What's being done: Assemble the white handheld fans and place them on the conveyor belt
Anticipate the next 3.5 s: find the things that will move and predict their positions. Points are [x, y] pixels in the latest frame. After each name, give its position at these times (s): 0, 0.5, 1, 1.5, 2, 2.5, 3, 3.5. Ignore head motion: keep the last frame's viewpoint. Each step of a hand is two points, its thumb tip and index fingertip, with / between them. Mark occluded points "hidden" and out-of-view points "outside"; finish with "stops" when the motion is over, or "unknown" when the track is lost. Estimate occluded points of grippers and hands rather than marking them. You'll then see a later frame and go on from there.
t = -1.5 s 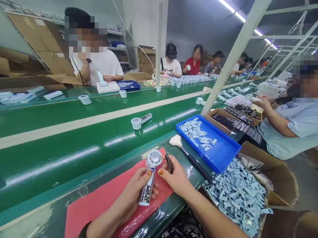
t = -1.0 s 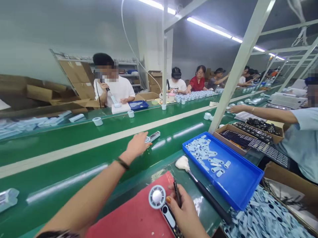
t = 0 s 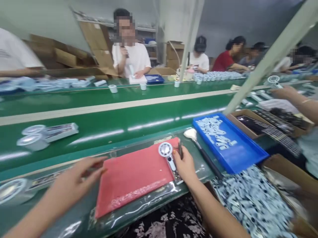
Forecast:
white handheld fan: [170, 161] [176, 155] [164, 151] [158, 154] [162, 156] [161, 156] [164, 159] [159, 153]
slim black metal pry tool: [180, 151] [189, 151] [193, 156] [173, 160] [172, 162] [172, 161] [170, 160] [174, 162]
small pale blue button cover: [171, 163] [177, 158] [166, 153] [158, 156] [162, 159] [162, 159] [164, 163] [161, 154]
left hand: [105, 169]/[107, 161] [174, 153]/[170, 150] [163, 145]/[168, 156] [154, 149]/[166, 156] [159, 151]/[166, 163] [162, 152]/[164, 160] [164, 153]/[166, 163] [163, 154]/[166, 154]
right hand: [175, 152]/[174, 148] [177, 152]/[179, 144] [191, 148]/[181, 148] [170, 160]/[167, 168] [172, 165]/[174, 172] [171, 165]/[174, 172] [171, 162]/[172, 172] [172, 165]/[170, 170]

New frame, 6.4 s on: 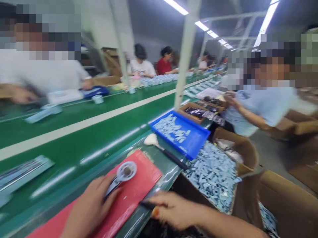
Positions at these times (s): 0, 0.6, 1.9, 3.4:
white handheld fan: [118, 180] [129, 181] [132, 176] [129, 172]
slim black metal pry tool: [148, 206] [130, 179] [127, 175] [194, 108]
left hand: [118, 192]/[118, 181] [119, 191]/[122, 183] [114, 189]/[121, 187] unknown
right hand: [146, 218]/[134, 209] [137, 178]/[133, 174] [133, 177]/[131, 174] [191, 113]/[192, 112]

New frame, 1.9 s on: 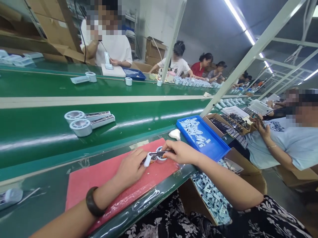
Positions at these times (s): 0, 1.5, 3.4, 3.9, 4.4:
white handheld fan: [153, 156] [151, 151] [155, 159] [155, 153] [147, 161]
slim black metal pry tool: [160, 153] [225, 121] hidden hidden hidden
small pale blue button cover: hidden hidden [206, 140] [196, 144] [157, 160]
right hand: [164, 157]/[163, 153] [220, 125]/[221, 124] [208, 143]/[205, 139] [200, 145]/[196, 142] [162, 160]/[162, 161]

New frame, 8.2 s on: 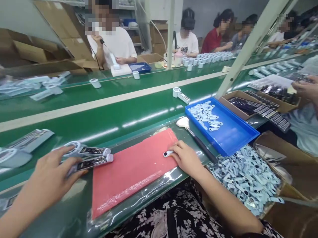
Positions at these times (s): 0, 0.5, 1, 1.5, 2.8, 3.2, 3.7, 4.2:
white handheld fan: [84, 165] [157, 148] [153, 149] [158, 155] [166, 96] stops
white handheld fan: [85, 151] [87, 149] [87, 149] [87, 149] [88, 148] [138, 148] [142, 153] [146, 158]
small pale blue button cover: [168, 153] [176, 144] [158, 147] [162, 154] hidden hidden hidden hidden
small pale blue button cover: hidden hidden hidden hidden [210, 127] [167, 140] [155, 151] [157, 159]
left hand: [85, 167]/[83, 162] [157, 150]/[154, 147] [156, 147]/[157, 147] [158, 157]/[159, 154] [85, 154]/[100, 141] [140, 153]/[140, 148] [156, 154]/[156, 151] [157, 161]/[157, 158]
right hand: [171, 153]/[168, 151] [179, 146]/[176, 143] [161, 147]/[160, 147] [162, 156]/[158, 149] [210, 128]/[207, 126] [172, 141]/[168, 140] [161, 150]/[162, 153] [160, 159]/[159, 149]

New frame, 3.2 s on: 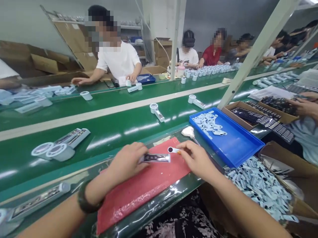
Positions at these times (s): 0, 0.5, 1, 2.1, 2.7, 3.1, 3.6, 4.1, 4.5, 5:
white handheld fan: [148, 158] [152, 163] [156, 169] [161, 128] [155, 112] stops
white handheld fan: [68, 145] [68, 145] [68, 145] [68, 145] [68, 145] [90, 136] [151, 162] [149, 161] [157, 166] [165, 165]
small pale blue button cover: [173, 150] [161, 161] [163, 169] [151, 132] hidden hidden hidden hidden hidden hidden
small pale blue button cover: hidden hidden hidden hidden [215, 132] [170, 167] [166, 156] [158, 160] [163, 166] [159, 168]
left hand: [146, 163]/[146, 158] [162, 164]/[162, 161] [163, 172]/[163, 168] [147, 130]/[151, 129] [112, 135]/[107, 131] [101, 138]/[101, 133] [157, 166]/[157, 158] [155, 160]/[156, 161] [158, 173]/[159, 168] [153, 170]/[155, 165]
right hand: [179, 151]/[175, 150] [167, 160]/[168, 163] [167, 170]/[164, 159] [209, 142]/[205, 138] [212, 135]/[214, 132] [171, 163]/[169, 164] [171, 155]/[171, 157] [161, 157]/[162, 160] [163, 172]/[158, 162] [170, 169]/[166, 155]

